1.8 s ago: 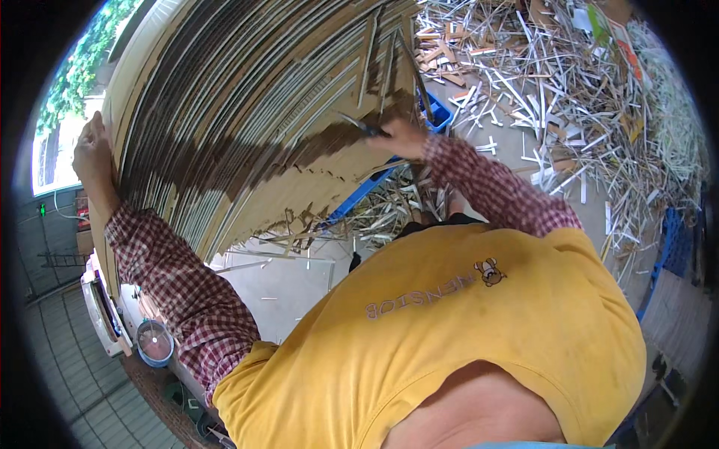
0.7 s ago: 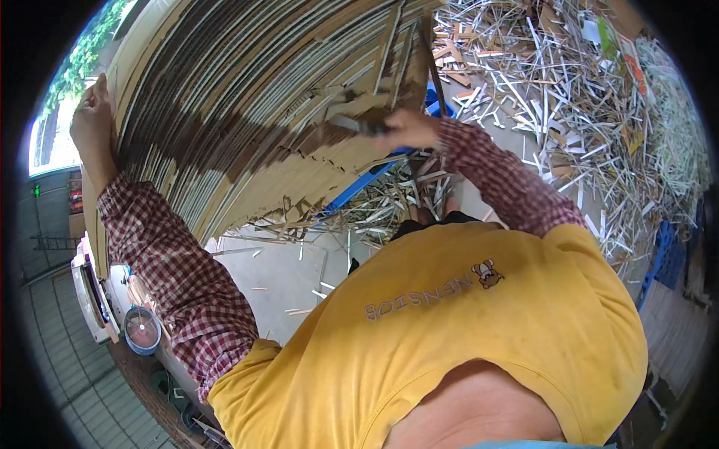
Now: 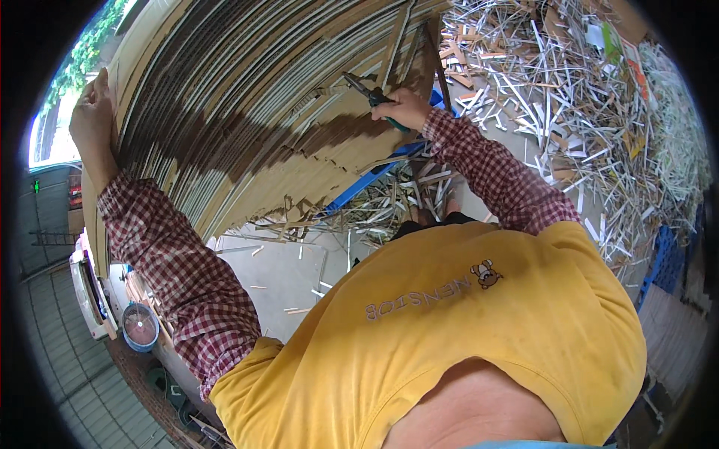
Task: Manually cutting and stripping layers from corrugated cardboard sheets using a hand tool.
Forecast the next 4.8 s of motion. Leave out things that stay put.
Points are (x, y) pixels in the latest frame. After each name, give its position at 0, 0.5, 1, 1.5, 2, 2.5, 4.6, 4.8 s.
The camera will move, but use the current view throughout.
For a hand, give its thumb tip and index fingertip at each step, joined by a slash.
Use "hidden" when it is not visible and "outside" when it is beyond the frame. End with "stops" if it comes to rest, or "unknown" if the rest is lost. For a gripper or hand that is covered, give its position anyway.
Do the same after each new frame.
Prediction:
green-handled pliers: (374, 98) (478, 152) (370, 112) (428, 177) (366, 114) (361, 114) (478, 159) (486, 200)
right hand: (375, 114)/(389, 119) (472, 172)/(480, 176) (371, 128)/(387, 135) (428, 186)/(431, 183) (367, 129)/(382, 140) (359, 131)/(371, 139) (473, 170)/(479, 174) (478, 199)/(483, 198)

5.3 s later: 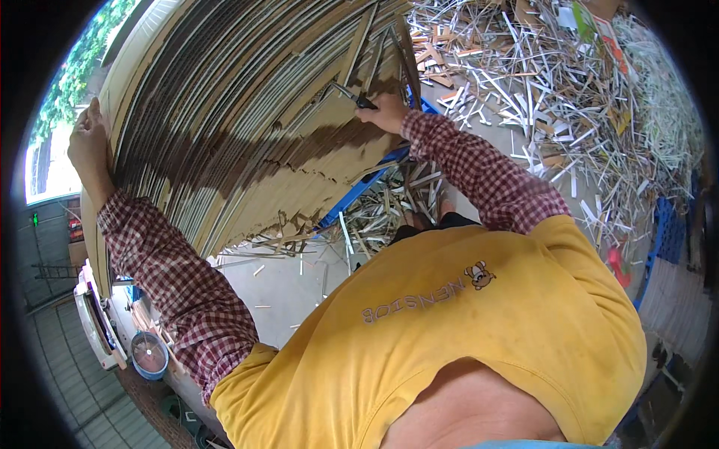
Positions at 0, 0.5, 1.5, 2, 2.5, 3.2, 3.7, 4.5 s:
green-handled pliers: (359, 100) (360, 122) (352, 111) (421, 182) (353, 110) (359, 92) (355, 84) (408, 121)
right hand: (358, 113)/(376, 120) (358, 142)/(377, 145) (354, 129)/(369, 138) (433, 187)/(436, 188) (354, 126)/(368, 132) (356, 106)/(369, 114) (351, 92)/(363, 108) (396, 135)/(406, 144)

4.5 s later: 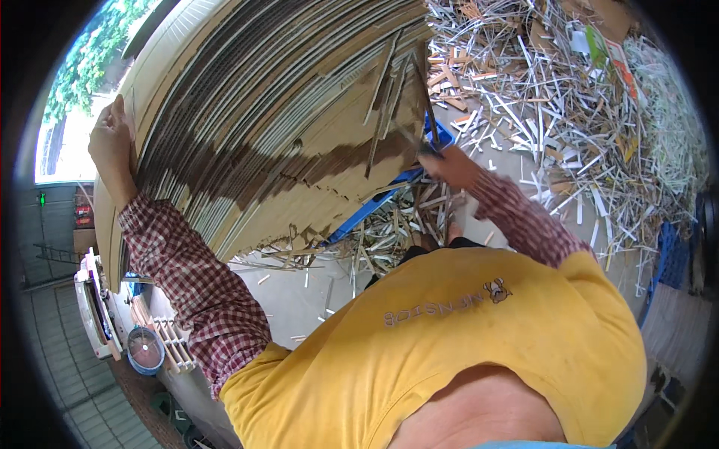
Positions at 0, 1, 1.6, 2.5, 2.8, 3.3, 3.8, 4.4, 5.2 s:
green-handled pliers: (425, 148) (354, 99) (366, 113) (385, 147) (348, 101) (381, 152) (436, 121) (492, 138) (362, 112)
left hand: (120, 98)/(116, 104) (120, 97)/(116, 103) (119, 98)/(115, 103) (205, 178)/(191, 168) (331, 138)/(325, 121) (401, 160)/(389, 143) (349, 79)/(324, 69) (344, 92)/(317, 84) (351, 125)/(344, 114)
right hand: (412, 162)/(421, 170) (352, 113)/(364, 127) (370, 128)/(376, 136) (387, 161)/(399, 165) (347, 113)/(356, 124) (389, 175)/(386, 167) (441, 139)/(437, 139) (487, 140)/(490, 150) (358, 115)/(371, 133)

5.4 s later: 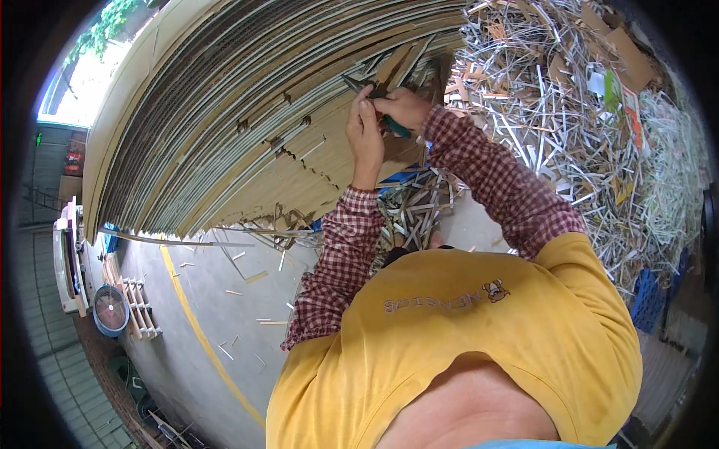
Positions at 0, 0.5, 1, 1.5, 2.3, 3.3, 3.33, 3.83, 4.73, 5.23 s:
green-handled pliers: (374, 100) (477, 154) (394, 139) (398, 142) (323, 126) (285, 147) (289, 156) (296, 150) (299, 144) (311, 197)
left hand: (369, 104)/(373, 92) (450, 187)/(449, 164) (346, 142)/(335, 127) (390, 160)/(387, 144) (295, 158)/(295, 144) (289, 167)/(298, 151) (294, 171)/(303, 155) (289, 140)/(307, 136) (286, 175)/(275, 159) (320, 202)/(321, 196)
right hand: (371, 105)/(379, 121) (471, 168)/(480, 175) (403, 158)/(407, 156) (396, 146)/(395, 146) (323, 139)/(335, 149) (298, 172)/(309, 174) (301, 177)/(310, 175) (291, 154)/(304, 166) (308, 162)/(322, 162) (319, 209)/(315, 201)

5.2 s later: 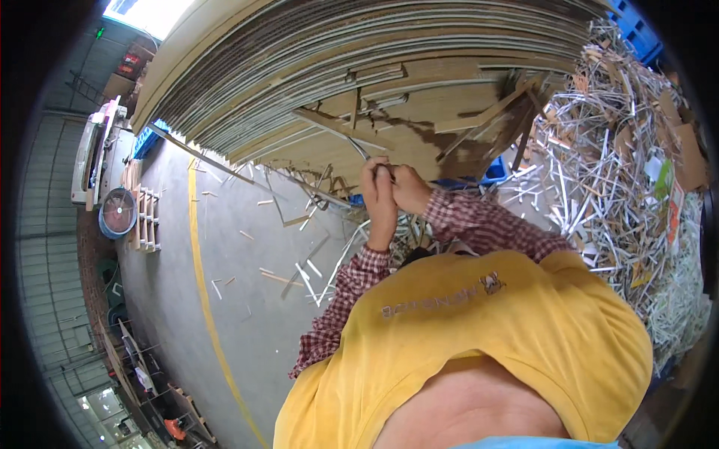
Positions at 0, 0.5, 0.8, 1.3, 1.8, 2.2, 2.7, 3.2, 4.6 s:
green-handled pliers: (380, 168) (393, 122) (380, 110) (413, 179) (378, 117) (388, 124) (383, 241) (459, 125) (481, 120)
left hand: (390, 176)/(391, 171) (297, 148)/(286, 134) (170, 30)/(152, 25) outside/(206, 4) (203, 1)/(196, 14) outside/(202, 7) outside/(208, 11) outside/(209, 9) outside/(205, 9)
right hand: (385, 183)/(381, 174) (395, 143)/(407, 151) (375, 128)/(387, 141) (413, 195)/(424, 199) (379, 152)/(381, 148) (392, 151)/(409, 159) (377, 229)/(387, 224) (456, 133)/(452, 143) (486, 144)/(485, 152)

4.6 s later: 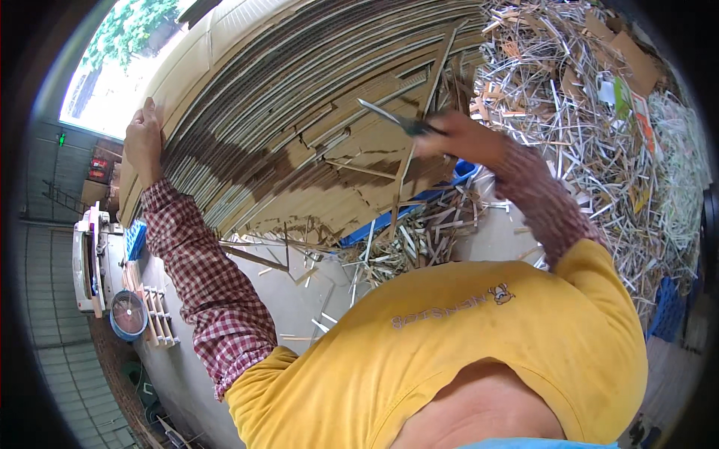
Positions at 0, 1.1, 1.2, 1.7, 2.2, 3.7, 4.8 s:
green-handled pliers: (411, 126) (496, 224) (458, 185) (372, 90) (364, 102) (471, 205) (443, 203)
right hand: (422, 144)/(428, 152) (507, 240)/(498, 225) (467, 201)/(459, 195) (367, 100)/(380, 120) (359, 106)/(370, 126) (472, 215)/(471, 208) (439, 221)/(440, 217)

